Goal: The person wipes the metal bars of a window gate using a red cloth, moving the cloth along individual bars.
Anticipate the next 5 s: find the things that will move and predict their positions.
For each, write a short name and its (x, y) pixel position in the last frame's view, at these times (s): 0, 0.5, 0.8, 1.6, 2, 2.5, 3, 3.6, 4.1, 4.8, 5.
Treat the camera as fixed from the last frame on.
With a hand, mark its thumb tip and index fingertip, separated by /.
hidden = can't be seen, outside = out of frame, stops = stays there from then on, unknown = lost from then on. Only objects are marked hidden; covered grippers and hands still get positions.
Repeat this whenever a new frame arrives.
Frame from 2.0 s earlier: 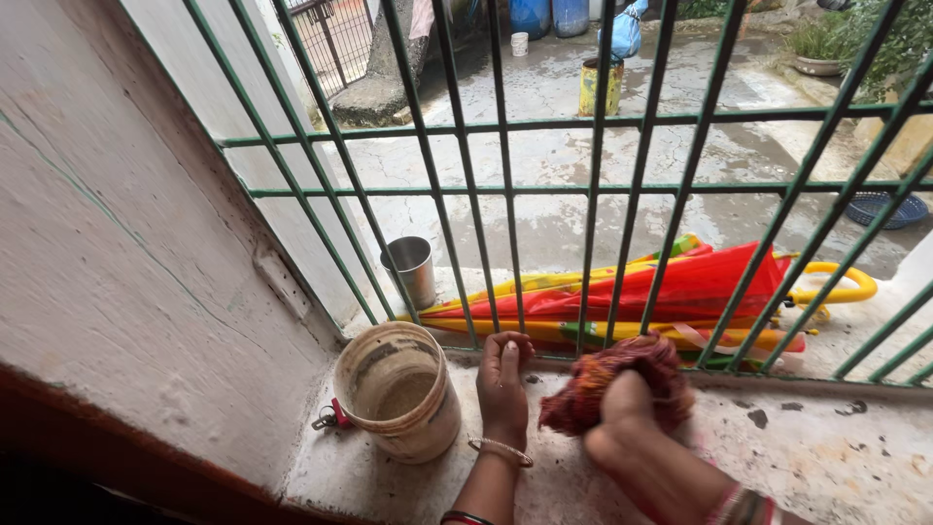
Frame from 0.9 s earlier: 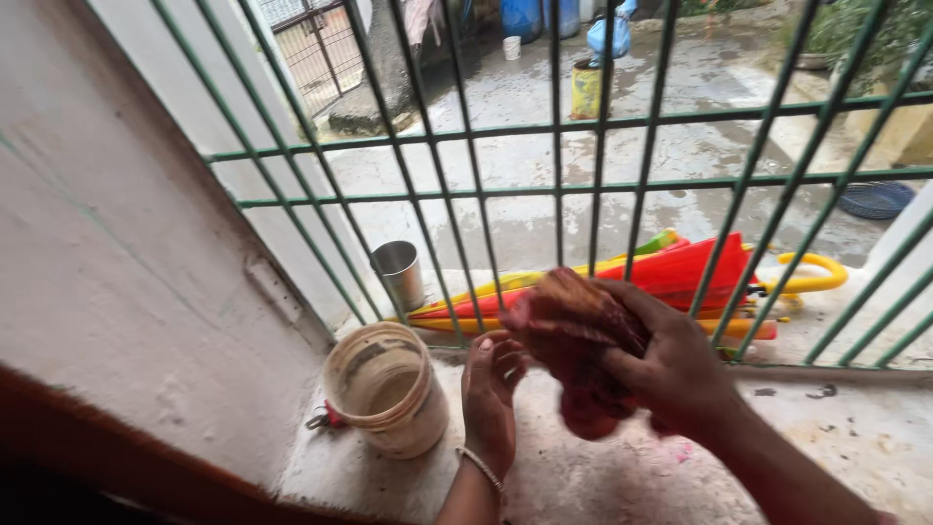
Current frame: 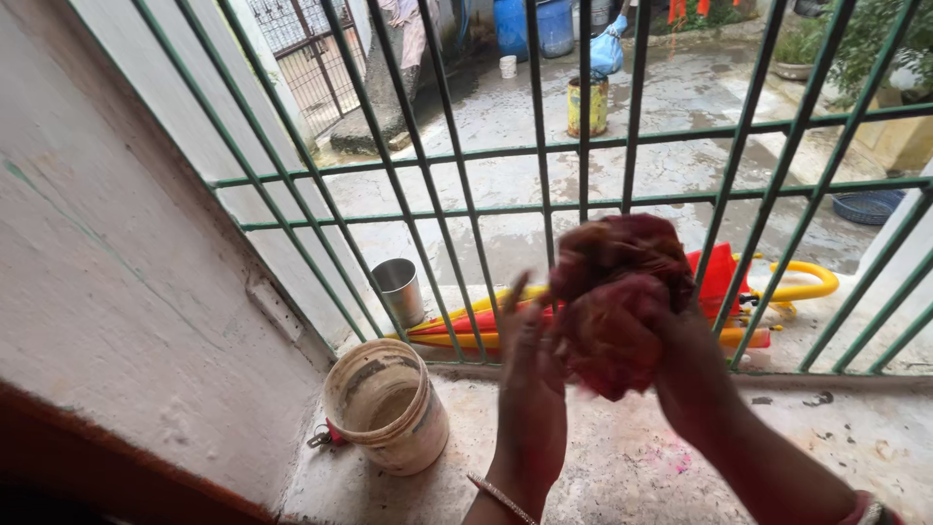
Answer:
red patterned cloth: (618, 299) (506, 344) (467, 310) (552, 272) (464, 296) (412, 66) outside outside outside outside outside
left hand: (528, 312)/(546, 279) (452, 316)/(497, 282) (412, 273)/(419, 252) (497, 277)/(478, 238) (454, 268)/(484, 253) (430, 55)/(411, 27) outside outside outside outside outside
right hand: (631, 299)/(620, 275) (529, 354)/(535, 281) (545, 317)/(527, 295) (546, 276)/(530, 232) (505, 309)/(475, 241) (503, 57)/outside (530, 55)/(515, 20) (531, 61)/(521, 30) (523, 69)/(516, 37) (519, 82)/(519, 56) (523, 72)/(521, 47)

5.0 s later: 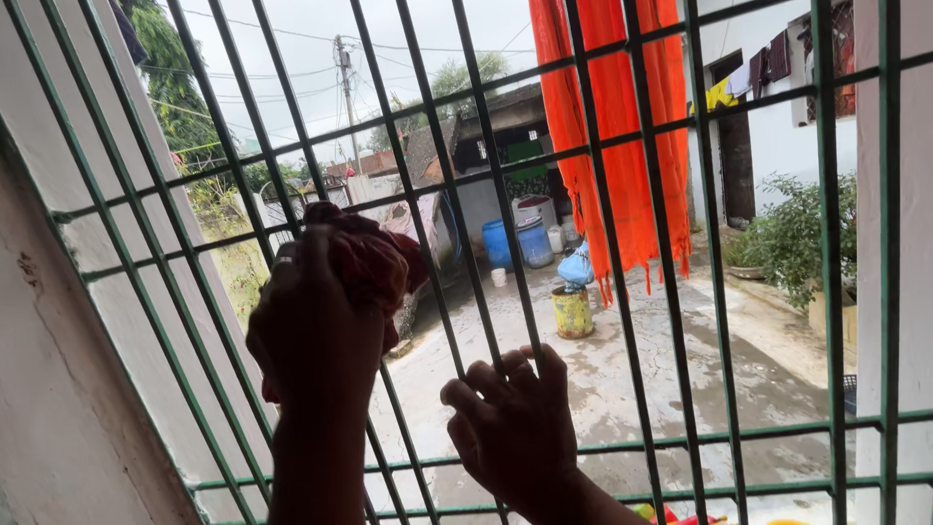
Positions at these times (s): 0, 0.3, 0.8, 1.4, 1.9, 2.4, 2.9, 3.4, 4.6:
red patterned cloth: (364, 265) (371, 264) (412, 371) (423, 477) (310, 269) (289, 293) (305, 261) (336, 319) (316, 374)
left hand: (393, 275)/(327, 239) (411, 250)/(341, 229) (436, 369)/(381, 348) (439, 464)/(402, 450) (343, 277)/(250, 236) (326, 287)/(289, 263) (313, 252)/(264, 221) (352, 308)/(294, 274) (266, 317)/(257, 299)
right hand: (463, 412)/(458, 398) (466, 408)/(459, 409) (466, 410)/(454, 399) (446, 418)/(452, 414) (462, 419)/(458, 419) (463, 425)/(459, 426) (461, 428)/(457, 425) (409, 431)/(378, 386) (332, 271)/(279, 219)

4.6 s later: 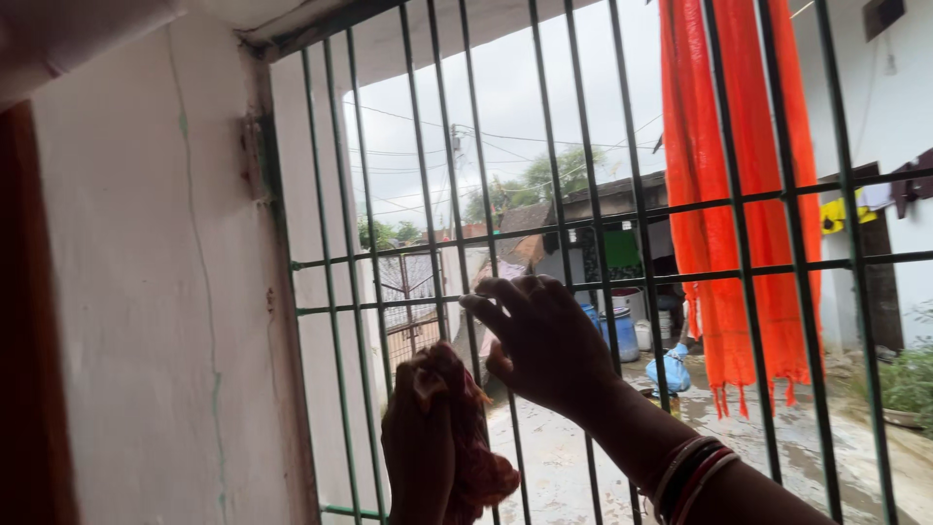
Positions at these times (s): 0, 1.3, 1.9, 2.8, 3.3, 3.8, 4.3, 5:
red patterned cloth: (459, 430) (456, 362) (462, 384) (479, 502) outside (481, 524) (461, 513) (466, 515)
left hand: (431, 372)/(422, 355) (443, 309)/(457, 326) (449, 344)/(462, 348) (481, 457)/(483, 450) (490, 494)/(495, 479) (495, 512)/(465, 481) (481, 500)/(474, 467) (489, 515)/(477, 478)
right hand: (497, 345)/(472, 299) (519, 344)/(482, 280) (509, 342)/(484, 291) (513, 339)/(482, 294) (511, 349)/(476, 297) outside/(504, 463) outside/(501, 462) outside/(472, 477)

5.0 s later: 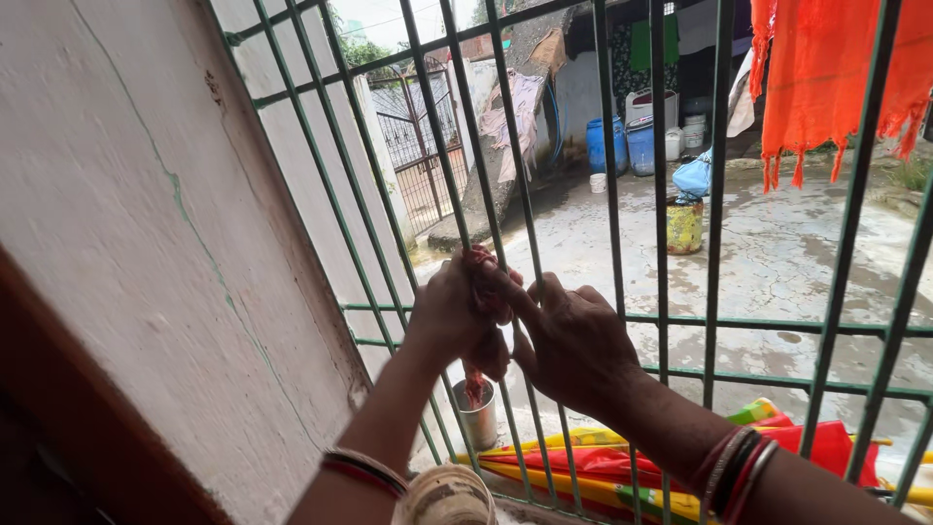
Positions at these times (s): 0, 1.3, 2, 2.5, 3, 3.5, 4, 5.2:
red patterned cloth: (485, 299) (482, 301) (450, 182) (481, 254) (478, 292) (592, 319) (771, 356) (633, 406)
left hand: (509, 297)/(494, 266) (501, 289)/(491, 265) (429, 160)/(440, 159) (489, 230)/(489, 217) (506, 316)/(486, 285) (575, 320)/(601, 273) (655, 374)/(632, 320) (606, 375)/(601, 316)
right hand: (516, 331)/(489, 258) (522, 316)/(493, 269) (536, 320)/(499, 271) (535, 318)/(517, 297) (533, 344)/(522, 288) (650, 376)/(633, 307) (822, 309)/(787, 276) (784, 429)/(746, 443)

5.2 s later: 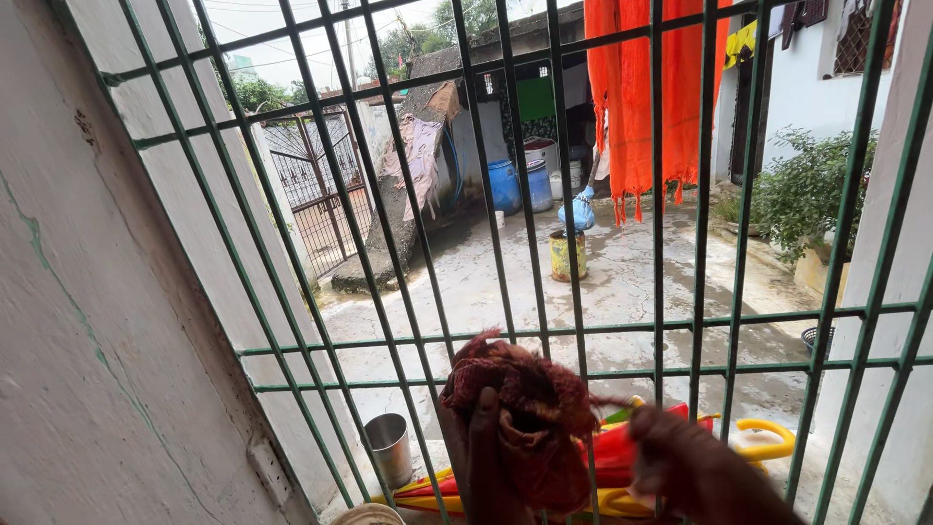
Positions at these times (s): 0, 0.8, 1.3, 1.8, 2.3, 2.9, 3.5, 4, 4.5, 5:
red patterned cloth: (525, 416) (619, 496) (632, 465) (581, 477) (600, 473) (684, 452) (585, 461) (648, 451) (710, 425) (691, 447)
left hand: (492, 388)/(488, 336) (615, 439)/(609, 404) (616, 445)/(604, 431) (545, 413)/(541, 382) (572, 411)/(571, 393) (599, 446)/(608, 445) (560, 341)/(610, 369) (574, 371)/(599, 380) (594, 459)/(609, 457) (602, 414)/(582, 415)
right hand: (647, 417)/(622, 435) (642, 347)/(604, 360) (737, 316)/(738, 336) (641, 430)/(627, 416) (626, 424)/(597, 410) (715, 356)/(668, 359) (617, 449)/(588, 427) (636, 385)/(620, 376) (785, 296)/(779, 284) (831, 345)/(823, 363)

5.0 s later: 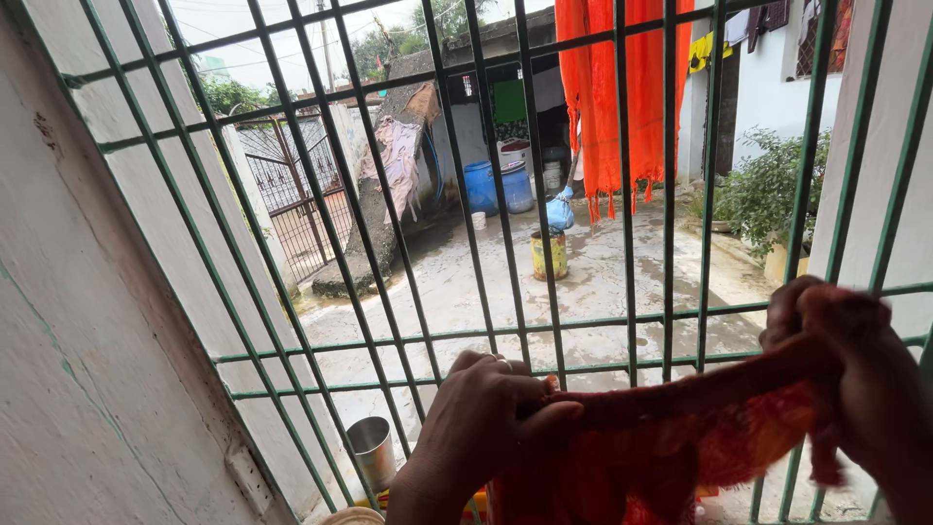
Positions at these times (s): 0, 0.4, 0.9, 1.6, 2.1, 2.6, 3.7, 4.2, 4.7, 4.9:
red patterned cloth: (663, 437) (618, 438) (623, 429) (555, 454) (512, 473) (617, 481) hidden outside stops
small strip of red fabric: hidden hidden hidden hidden hidden hidden (926, 314) (656, 390) (631, 378) (667, 369)
left hand: (577, 408)/(558, 411) (570, 407)/(509, 420) (525, 380)/(501, 363) (532, 367)/(526, 348) (464, 367)/(458, 357) (597, 505)/(588, 478) (676, 434)/(659, 420) (658, 408)/(667, 379) (619, 379)/(620, 340) (655, 375)/(656, 336)
right hand: (792, 334)/(786, 351) (711, 404)/(732, 371) (762, 340)/(778, 356) (618, 432)/(601, 421) outside (622, 430)/(609, 448) (829, 282)/(824, 306) (673, 351)/(640, 359) (673, 392)/(661, 365) (702, 394)/(681, 348)

